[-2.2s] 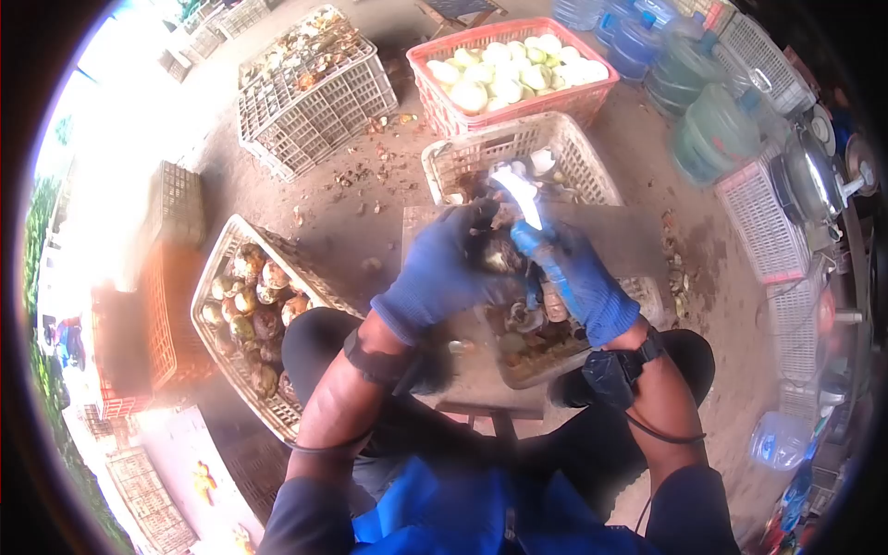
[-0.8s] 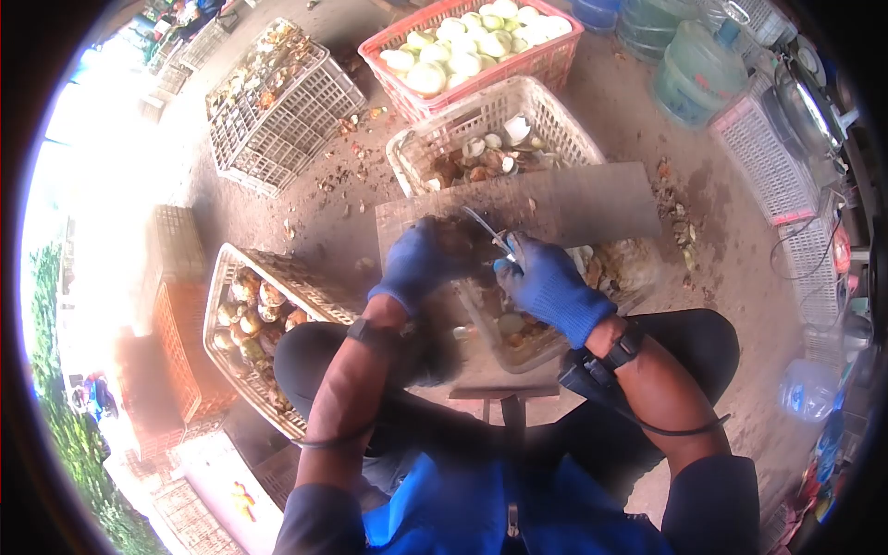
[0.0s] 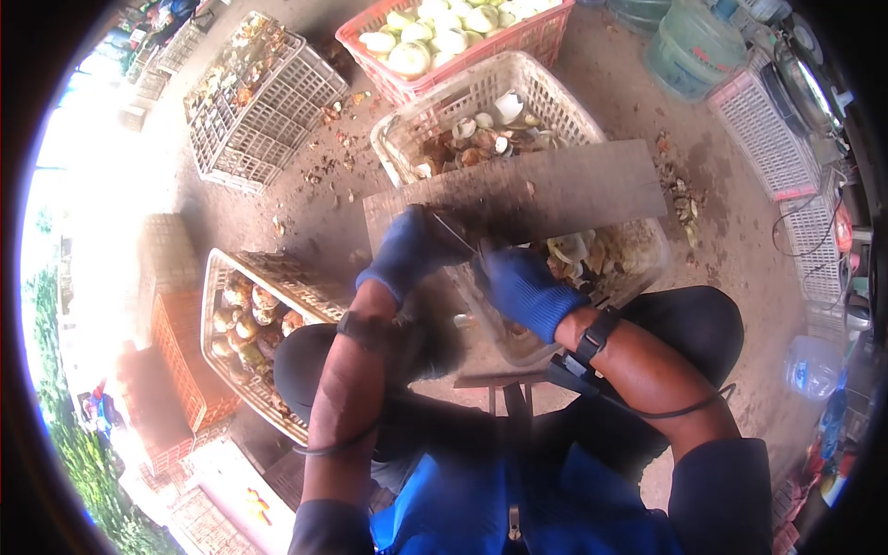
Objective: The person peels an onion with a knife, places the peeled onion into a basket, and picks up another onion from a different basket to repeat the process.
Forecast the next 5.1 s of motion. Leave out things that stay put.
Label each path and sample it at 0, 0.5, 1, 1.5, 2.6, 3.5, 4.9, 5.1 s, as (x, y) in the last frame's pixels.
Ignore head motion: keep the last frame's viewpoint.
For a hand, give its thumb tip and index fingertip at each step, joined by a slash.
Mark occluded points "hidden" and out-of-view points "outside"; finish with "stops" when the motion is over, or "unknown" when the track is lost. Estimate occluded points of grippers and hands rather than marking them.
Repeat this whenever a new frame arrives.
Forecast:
curved knife: (469, 246) (474, 239) (475, 245) (520, 237) (484, 234) (489, 234) (493, 203) (482, 193)
onion: (444, 233) (446, 231) (446, 235) (401, 208) (403, 203) (410, 215) (398, 197) (432, 206)
left hand: (469, 249)/(457, 248) (474, 270)/(451, 245) (471, 254)/(437, 239) (398, 212)/(408, 179) (429, 221)/(411, 169) (415, 224)/(436, 167) (394, 197)/(409, 165) (424, 202)/(440, 177)
right hand: (481, 269)/(486, 246) (490, 266)/(489, 246) (494, 269)/(500, 253) (529, 273)/(531, 260) (493, 287)/(480, 271) (481, 275)/(497, 267) (475, 253)/(479, 208) (459, 238)/(475, 183)

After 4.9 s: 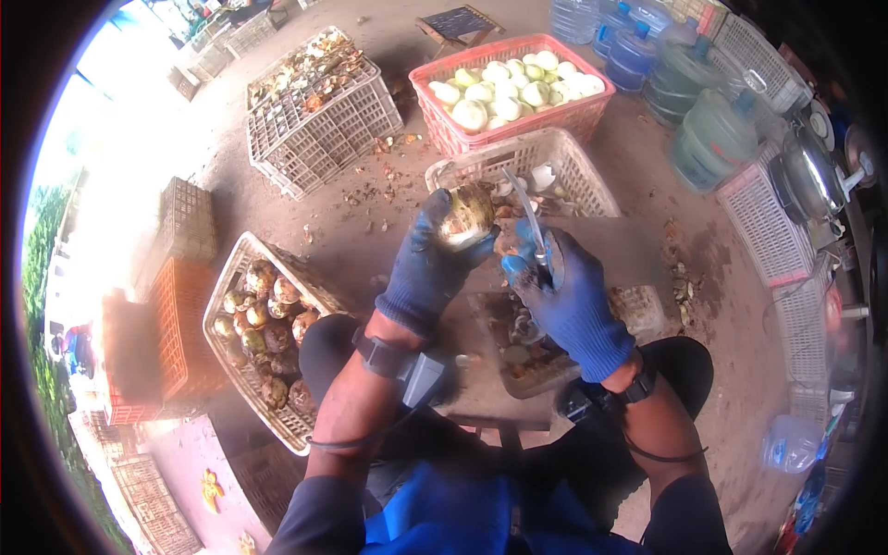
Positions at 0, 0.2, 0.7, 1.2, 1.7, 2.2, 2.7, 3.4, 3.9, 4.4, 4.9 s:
curved knife: (537, 236) (528, 229) (529, 230) (524, 231) (522, 221) (517, 234) (527, 233) (531, 251) (531, 247) (558, 227) (535, 238)
onion: (465, 218) (487, 232) (480, 233) (484, 239) (486, 237) (493, 247) (492, 246) (502, 265) (500, 263) (498, 257) (493, 248)
left hand: (466, 215)/(475, 197) (485, 225)/(496, 212) (467, 217)/(485, 211) (467, 228)/(481, 213) (482, 234)/(490, 217) (494, 254)/(496, 228) (499, 264)/(485, 223) (498, 253)/(507, 249) (494, 251)/(501, 245) (492, 256)/(497, 239) (485, 241)/(498, 233)
right hand: (517, 271)/(526, 238) (505, 259)/(525, 221) (512, 254)/(524, 225) (517, 264)/(537, 231) (504, 264)/(525, 215) (507, 270)/(518, 224) (513, 259)/(524, 239) (522, 281)/(533, 258) (518, 272)/(530, 253) (539, 247)/(538, 234) (520, 267)/(515, 255)

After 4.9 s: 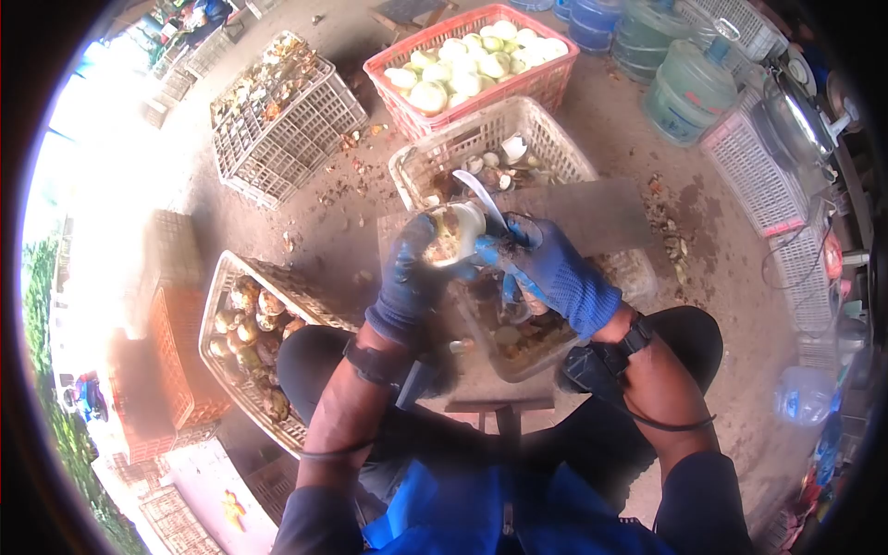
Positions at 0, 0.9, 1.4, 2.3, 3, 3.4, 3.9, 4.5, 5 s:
curved knife: (497, 216) (501, 217) (522, 196) (501, 212) (498, 214) (507, 210) (516, 197) (532, 210) (495, 224)
onion: (454, 233) (468, 237) (465, 242) (450, 240) (456, 238) (460, 245) (445, 233) (432, 231) (448, 247)
left hand: (441, 227)/(460, 216) (473, 246)/(461, 221) (460, 233)/(473, 220) (417, 223)/(467, 203) (451, 224)/(461, 213) (477, 242)/(468, 215) (437, 216)/(443, 207) (427, 220)/(438, 209) (436, 224)/(463, 231)
right hand: (483, 250)/(478, 237) (493, 259)/(483, 238) (514, 236)/(503, 230) (496, 245)/(485, 234) (490, 247)/(489, 240) (494, 241)/(498, 240) (497, 238)/(491, 235) (512, 244)/(513, 235) (481, 268)/(482, 253)

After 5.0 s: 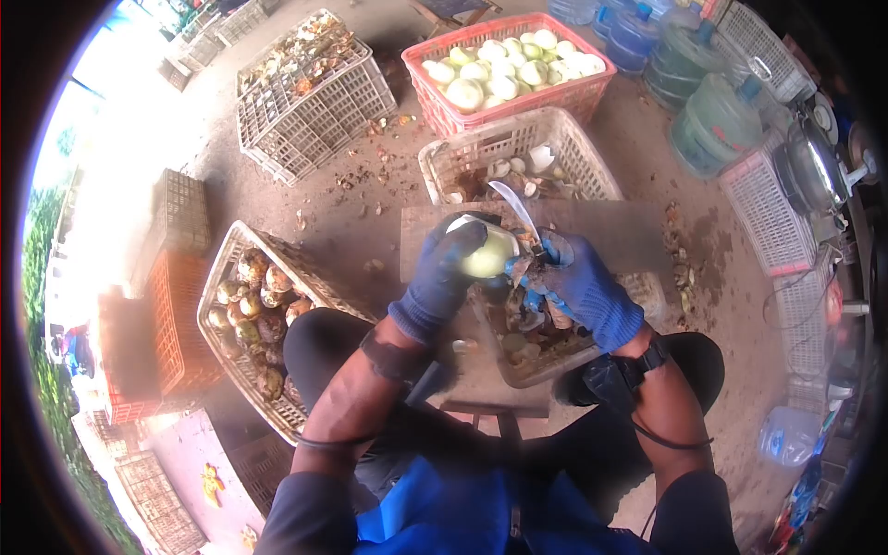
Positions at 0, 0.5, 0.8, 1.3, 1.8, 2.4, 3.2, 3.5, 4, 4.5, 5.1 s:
curved knife: (531, 230) (536, 227) (548, 217) (546, 216) (565, 217) (555, 225) (549, 224) (563, 215) (548, 267) (553, 301) (548, 281)
onion: (484, 247) (489, 247) (498, 238) (486, 236) (494, 241) (494, 242) (496, 249) (507, 261) (430, 206) (457, 176) hidden
left hand: (477, 222)/(500, 232) (492, 228)/(505, 229) (504, 233)/(471, 206) (513, 245)/(479, 210) (502, 238)/(501, 213) (507, 241)/(507, 221) (524, 285)/(502, 222) (530, 287)/(513, 231) (394, 185)/(446, 187) (453, 149)/(464, 165) (514, 34)/(511, 30)
right hand: (514, 271)/(514, 257) (519, 263)/(516, 246) (527, 250)/(529, 237) (529, 250)/(536, 240) (544, 243)/(539, 230) (528, 246)/(529, 246) (531, 266)/(528, 255) (537, 251)/(538, 243) (543, 309)/(557, 282) (564, 319)/(571, 302) (567, 295)/(577, 281)

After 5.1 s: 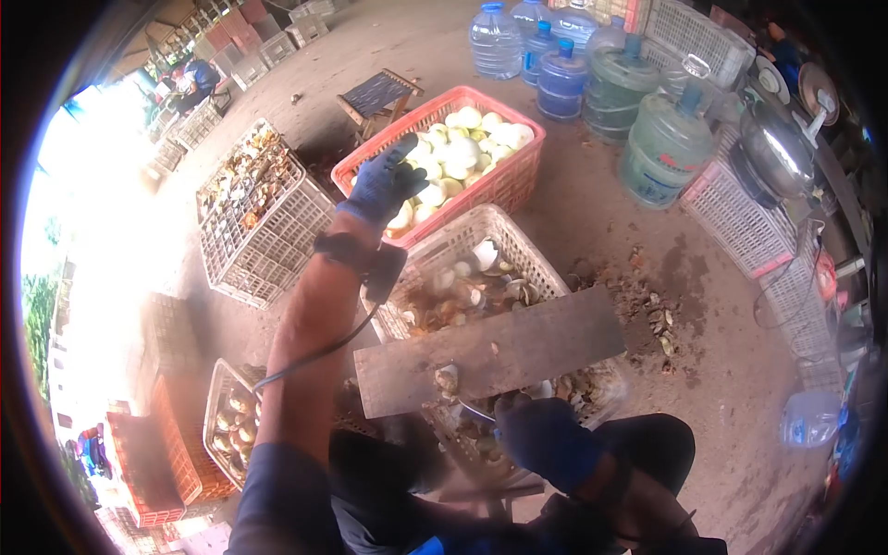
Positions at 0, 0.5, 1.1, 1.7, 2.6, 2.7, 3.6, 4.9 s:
curved knife: (486, 416) (470, 432) (452, 427) (426, 422) (466, 402) (468, 396) (460, 371) (461, 401)
onion: (267, 411) (267, 411) (267, 411) (259, 409) (279, 420) (320, 412) (399, 390) (418, 391)
left hand: (410, 157)/(412, 144) (258, 398)/(264, 383) (291, 483)/(298, 483) (270, 409)/(256, 397) (302, 442)/(268, 388) (345, 443)/(313, 383) (411, 411)/(384, 373) (430, 409)/(401, 363)
right hand: (506, 426)/(515, 409) (480, 450)/(480, 424) (456, 447)/(455, 422) (438, 442)/(430, 414) (474, 420)/(484, 405) (475, 414)/(488, 401) (463, 384)/(470, 378) (470, 416)/(473, 422)

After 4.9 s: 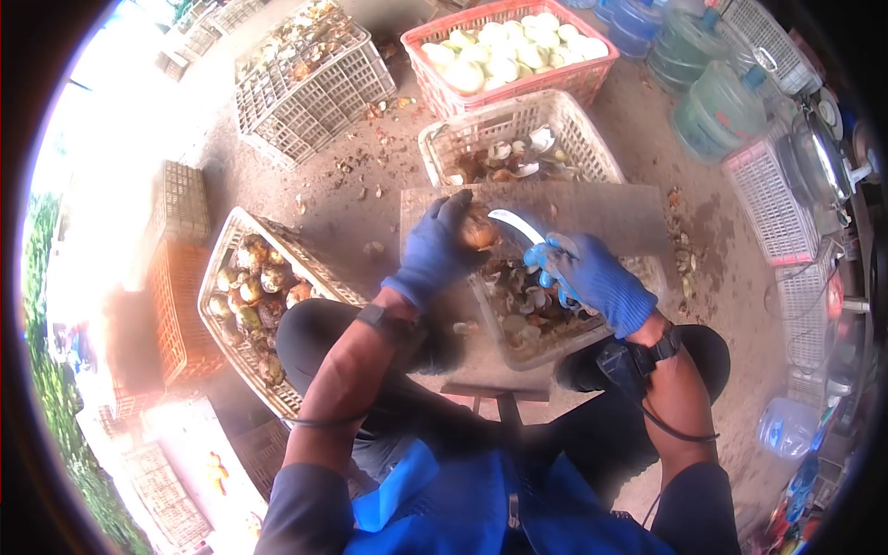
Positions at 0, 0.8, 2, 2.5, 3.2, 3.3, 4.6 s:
curved knife: (533, 236) (532, 260) (514, 251) (517, 232) (510, 240) (509, 238) (562, 199)
onion: (477, 229) (486, 249) (467, 225) (458, 209) (459, 217) (458, 215) (486, 221)
left hand: (486, 250)/(467, 194) (491, 260)/(491, 201) (459, 211)/(472, 194) (377, 173)/(461, 163) (472, 235)/(457, 173) (474, 231)/(449, 168) (514, 265)/(461, 164)
right hand: (542, 252)/(538, 265) (538, 279)/(529, 286) (521, 272)/(504, 307) (532, 254)/(511, 304) (520, 262)/(501, 309) (518, 256)/(495, 307) (542, 223)/(531, 224)

